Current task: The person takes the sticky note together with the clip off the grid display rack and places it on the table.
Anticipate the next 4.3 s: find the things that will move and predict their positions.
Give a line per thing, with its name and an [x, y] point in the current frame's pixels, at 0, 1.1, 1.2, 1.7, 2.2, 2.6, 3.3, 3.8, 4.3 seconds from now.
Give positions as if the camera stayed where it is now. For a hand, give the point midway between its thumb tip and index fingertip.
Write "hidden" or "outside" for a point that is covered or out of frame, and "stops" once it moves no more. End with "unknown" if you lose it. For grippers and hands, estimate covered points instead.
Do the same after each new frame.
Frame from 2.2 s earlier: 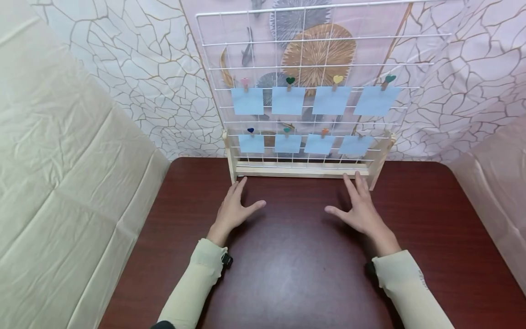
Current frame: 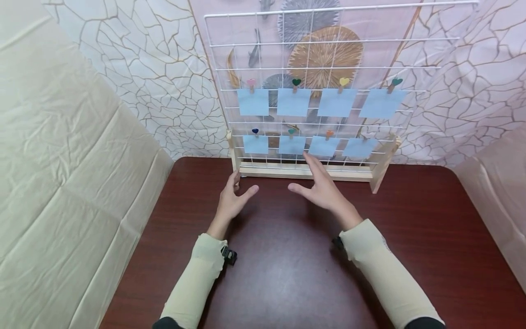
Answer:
left hand: [253, 177] [249, 161] [248, 160] [249, 156] [247, 152] [247, 150] [248, 148] stops
right hand: [300, 168] [280, 151] [278, 150] [273, 148] [268, 142] [264, 137] [259, 133] stops

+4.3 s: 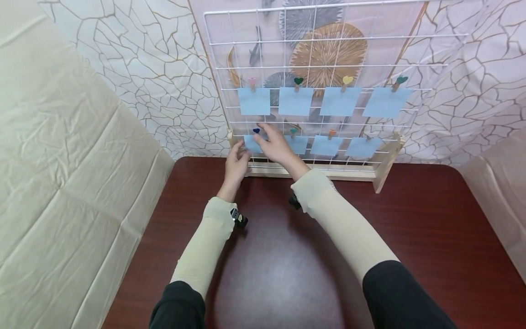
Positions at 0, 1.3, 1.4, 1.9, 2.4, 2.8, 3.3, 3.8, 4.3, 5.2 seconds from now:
light blue sticky note: [253, 144] [255, 145] [255, 145] [255, 145] [255, 146] [255, 146] [256, 150] [255, 155] [257, 160] [254, 170]
dark blue heart clip: [256, 132] [257, 130] [257, 131] [259, 130] [261, 129] [264, 129] [268, 130] [272, 136] [281, 141] [296, 156]
left hand: [252, 145] [254, 143] [254, 143] [254, 144] [253, 145] [253, 145] [253, 149] [251, 154] [253, 158] [250, 166]
right hand: [260, 129] [261, 128] [261, 128] [262, 127] [263, 127] [266, 126] [271, 127] [275, 132] [285, 136] [300, 152]

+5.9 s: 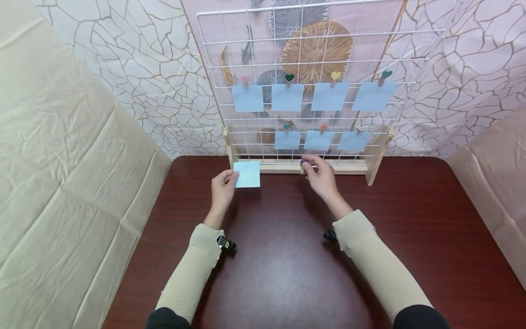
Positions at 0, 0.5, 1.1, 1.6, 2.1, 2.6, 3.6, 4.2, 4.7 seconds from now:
light blue sticky note: [247, 175] [245, 182] [243, 186] [240, 189] [237, 191] [234, 195] [231, 196] stops
dark blue heart clip: [302, 165] [313, 172] [328, 178] [336, 186] [344, 191] [355, 194] [359, 196] stops
left hand: [243, 172] [241, 178] [238, 182] [235, 185] [232, 188] [230, 190] [227, 192] stops
right hand: [307, 160] [318, 167] [332, 173] [341, 181] [350, 185] [359, 189] [363, 191] [365, 191] [367, 190]

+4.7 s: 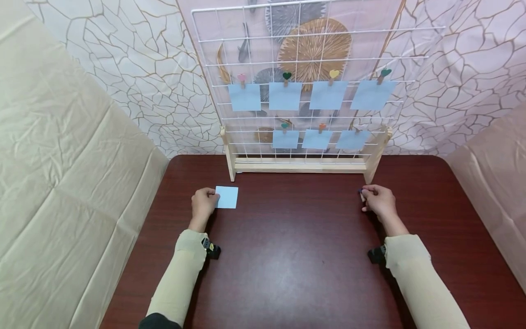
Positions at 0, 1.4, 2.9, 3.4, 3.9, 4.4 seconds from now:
left hand: [223, 193] [229, 187] [253, 175] [259, 171] [263, 164] [268, 157]
right hand: [366, 189] [349, 179] [321, 158] [315, 148] [306, 138] [300, 130]

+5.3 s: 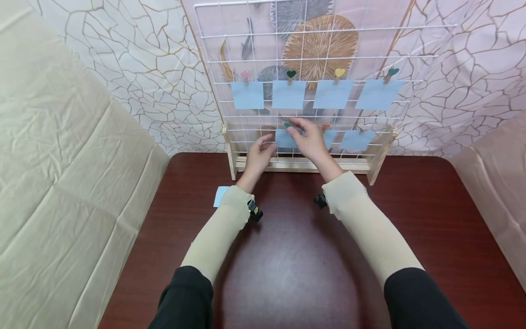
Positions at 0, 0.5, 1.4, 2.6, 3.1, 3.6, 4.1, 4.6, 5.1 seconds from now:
light blue sticky note: [284, 139] [284, 139] [284, 139] [285, 141] [285, 142] [282, 150] [279, 157] [281, 163] [279, 168]
teal heart clip: [287, 124] [287, 124] [288, 125] [290, 125] [295, 126] [297, 133] [299, 142] [302, 150] [307, 156]
left hand: [280, 140] [283, 137] [282, 140] [281, 142] [279, 144] [276, 151] [273, 157] [274, 163] [273, 168]
right hand: [293, 123] [291, 122] [291, 123] [294, 124] [298, 125] [301, 129] [303, 138] [307, 145] [313, 151]

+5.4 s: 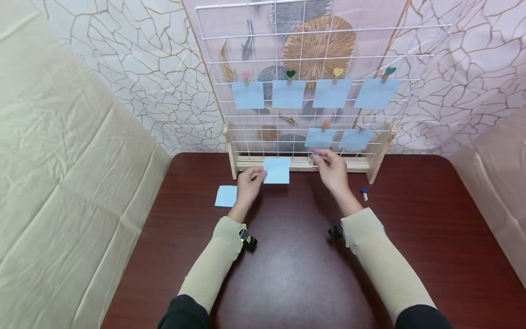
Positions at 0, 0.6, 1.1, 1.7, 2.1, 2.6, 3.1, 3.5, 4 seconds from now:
light blue sticky note: [277, 170] [270, 175] [267, 180] [265, 186] [262, 187] [260, 189] [257, 191] stops
teal heart clip: [312, 159] [329, 168] [343, 173] [357, 181] [364, 182] [373, 182] [376, 188] [376, 191] [376, 193]
left hand: [271, 170] [266, 175] [262, 180] [260, 184] [258, 186] [256, 187] stops
right hand: [319, 153] [334, 161] [349, 166] [363, 174] [369, 175] [379, 177] [381, 180] [381, 184] [381, 186]

